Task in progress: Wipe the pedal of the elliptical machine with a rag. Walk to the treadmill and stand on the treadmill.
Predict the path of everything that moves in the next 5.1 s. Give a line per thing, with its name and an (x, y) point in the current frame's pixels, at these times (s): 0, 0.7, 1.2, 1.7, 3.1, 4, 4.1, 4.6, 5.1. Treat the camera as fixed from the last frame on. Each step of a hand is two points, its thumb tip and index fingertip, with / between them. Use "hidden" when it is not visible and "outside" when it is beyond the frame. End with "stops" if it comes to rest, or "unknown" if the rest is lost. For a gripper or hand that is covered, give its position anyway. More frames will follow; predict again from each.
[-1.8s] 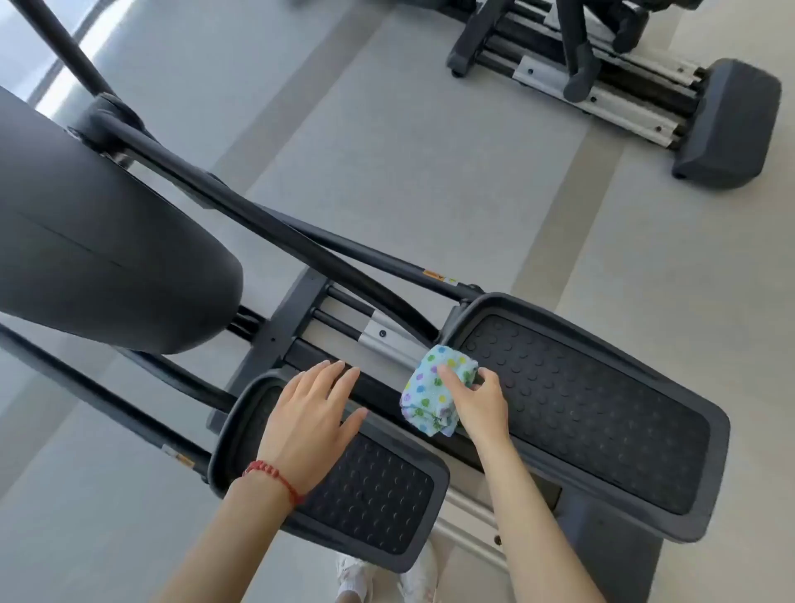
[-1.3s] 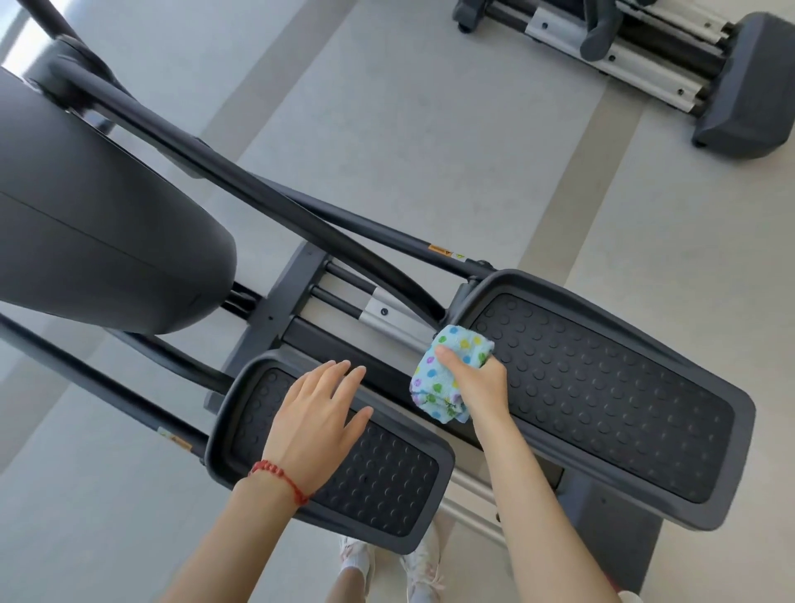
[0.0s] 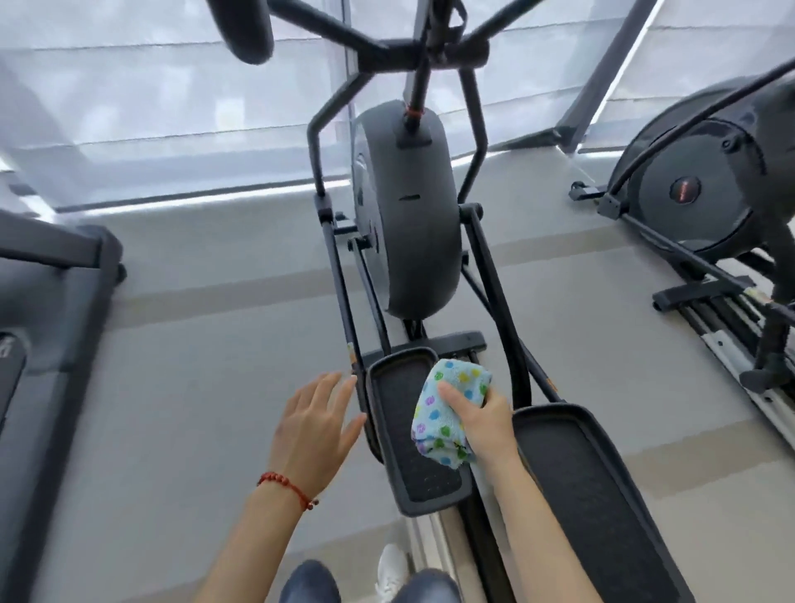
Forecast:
light blue polka-dot rag: (448, 412) (64, 583) outside outside hidden hidden hidden hidden hidden
left hand: (363, 401)/(347, 390) outside outside unknown
right hand: (438, 384)/(447, 382) (21, 569)/(48, 556) outside outside unknown

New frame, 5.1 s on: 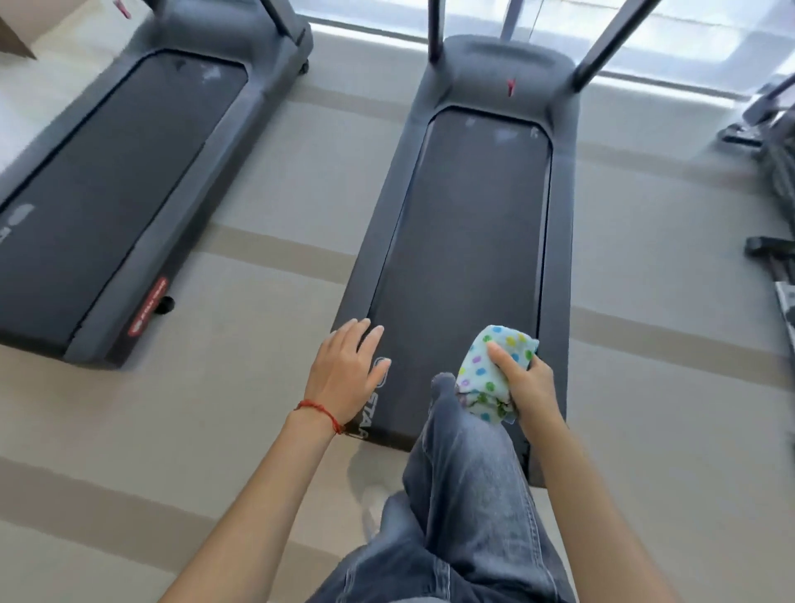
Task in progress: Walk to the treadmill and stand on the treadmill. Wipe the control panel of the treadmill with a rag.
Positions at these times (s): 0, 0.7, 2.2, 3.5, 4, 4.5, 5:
light blue polka-dot rag: (494, 373) (555, 224) outside outside outside outside outside
left hand: (381, 360)/(371, 335) (466, 196)/(450, 190) outside outside outside outside outside
right hand: (486, 345)/(491, 350) (551, 203)/(546, 213) outside outside outside outside outside

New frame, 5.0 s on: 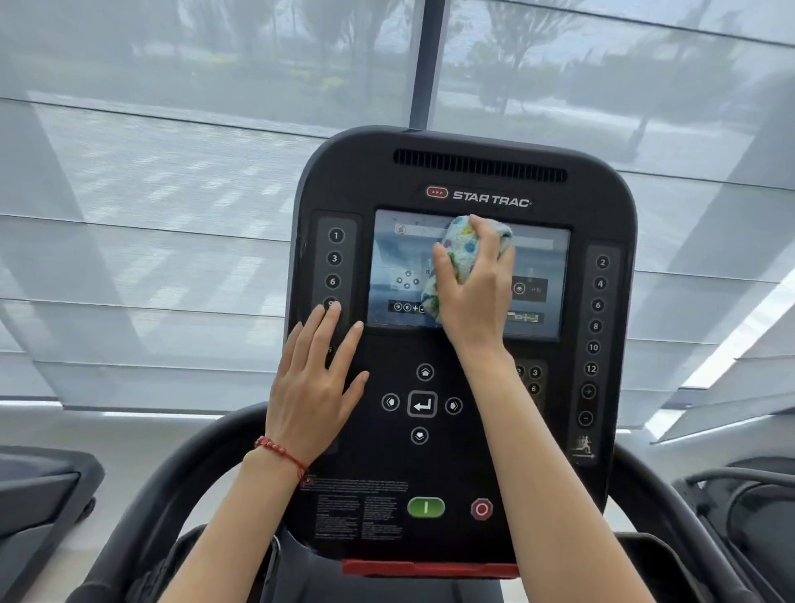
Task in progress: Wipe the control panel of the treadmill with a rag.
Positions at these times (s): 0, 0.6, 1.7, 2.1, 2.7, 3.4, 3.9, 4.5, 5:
light blue polka-dot rag: (465, 265) (430, 249) (498, 285) (523, 286) (467, 255) (536, 273) (394, 292) (327, 294) (342, 296)
left hand: (360, 360)/(352, 318) (359, 361)/(355, 318) (357, 363)/(353, 318) (359, 362)/(353, 319) (360, 362)/(354, 319) (359, 363)/(353, 319) (331, 385)/(329, 336) (315, 410)/(304, 360) (311, 419)/(300, 371)
right hand: (438, 244)/(468, 218) (409, 237)/(431, 207) (477, 270)/(506, 251) (504, 268)/(532, 250) (448, 234)/(467, 218) (525, 258)/(552, 239) (373, 276)/(397, 250) (307, 289)/(328, 253) (320, 285)/(346, 254)

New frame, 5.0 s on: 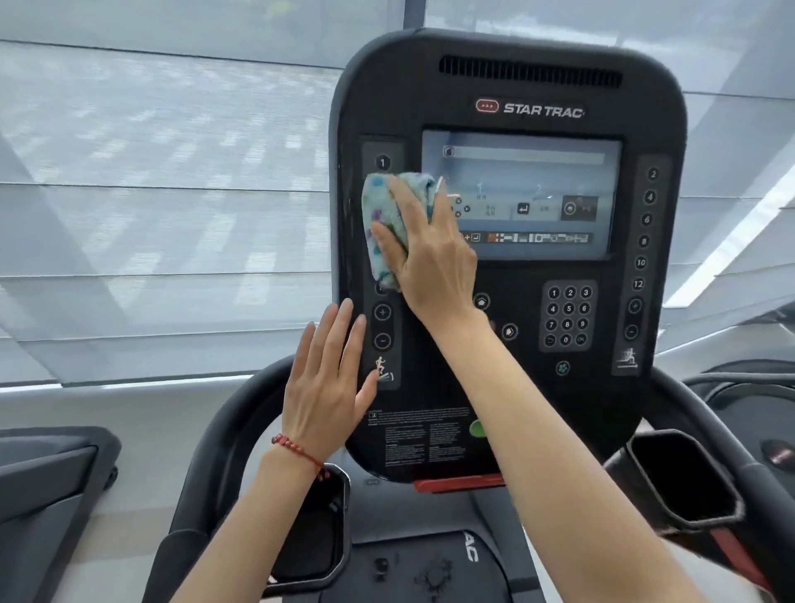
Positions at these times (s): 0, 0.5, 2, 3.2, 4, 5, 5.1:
light blue polka-dot rag: (397, 228) (493, 297) (434, 393) (642, 382) (589, 316) (652, 223) (660, 179)
left hand: (372, 358)/(355, 311) (371, 359)/(358, 312) (375, 371)/(376, 327) (463, 353)/(456, 314) (476, 350)/(466, 312) (517, 341)/(510, 301) (517, 341)/(510, 302)
right hand: (378, 216)/(396, 182) (480, 283)/(500, 255) (408, 385)/(436, 353) (625, 370)/(648, 350) (564, 309)/(589, 278) (632, 210)/(654, 182) (644, 164)/(665, 136)

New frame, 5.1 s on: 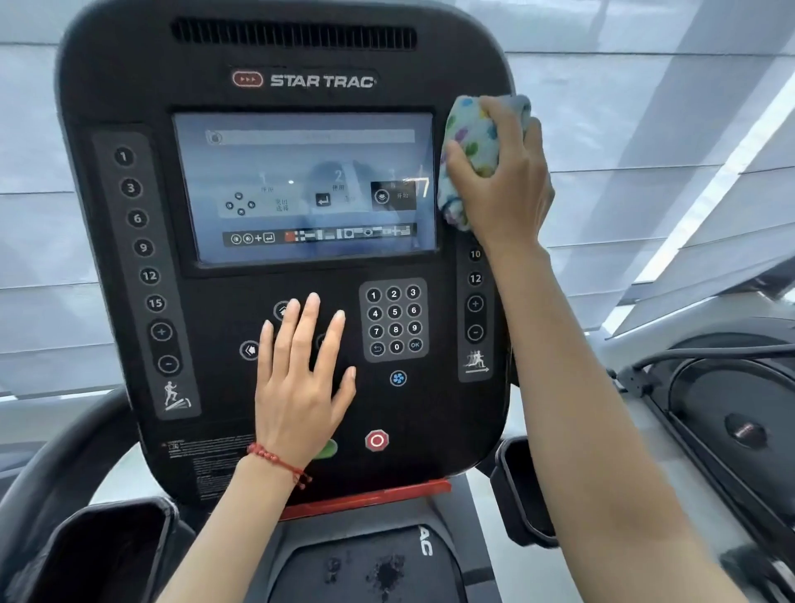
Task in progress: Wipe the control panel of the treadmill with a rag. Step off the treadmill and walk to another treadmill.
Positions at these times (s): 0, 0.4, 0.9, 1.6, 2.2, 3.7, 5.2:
light blue polka-dot rag: (482, 157) (480, 235) (481, 381) (588, 594) outside hidden hidden
left hand: (344, 352)/(332, 308) (344, 353)/(332, 307) (351, 387)/(339, 337) (436, 495)/(446, 434) outside unknown
right hand: (455, 140)/(482, 104) (453, 230)/(480, 192) (453, 373)/(478, 338) (577, 557)/(623, 532) unknown

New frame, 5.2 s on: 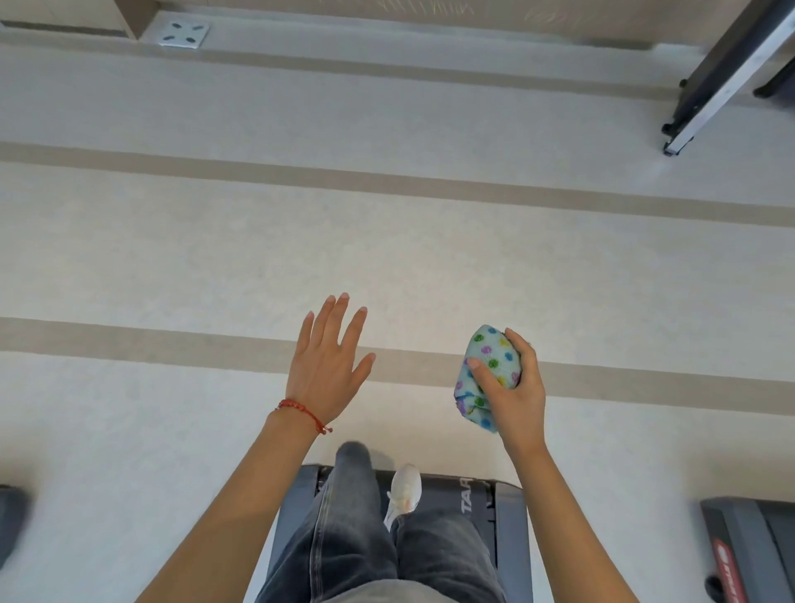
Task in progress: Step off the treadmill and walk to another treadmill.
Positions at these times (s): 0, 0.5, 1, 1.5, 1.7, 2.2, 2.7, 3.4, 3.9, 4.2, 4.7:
light blue polka-dot rag: (487, 377) (475, 307) (467, 238) (540, 199) (565, 199) (633, 206) (749, 254) outside outside outside outside
left hand: (368, 348)/(355, 313) (397, 270)/(390, 247) (409, 212)/(405, 197) (491, 177)/(492, 162) (529, 170)/(531, 159) (614, 166)/(625, 164) (735, 210)/(748, 209) outside outside outside outside
right hand: (472, 359)/(504, 329) (467, 295)/(491, 277) (461, 228)/(482, 216) (537, 189)/(559, 184) (563, 189)/(587, 187) (638, 201)/(661, 206) (756, 249)/(781, 259) outside outside outside outside

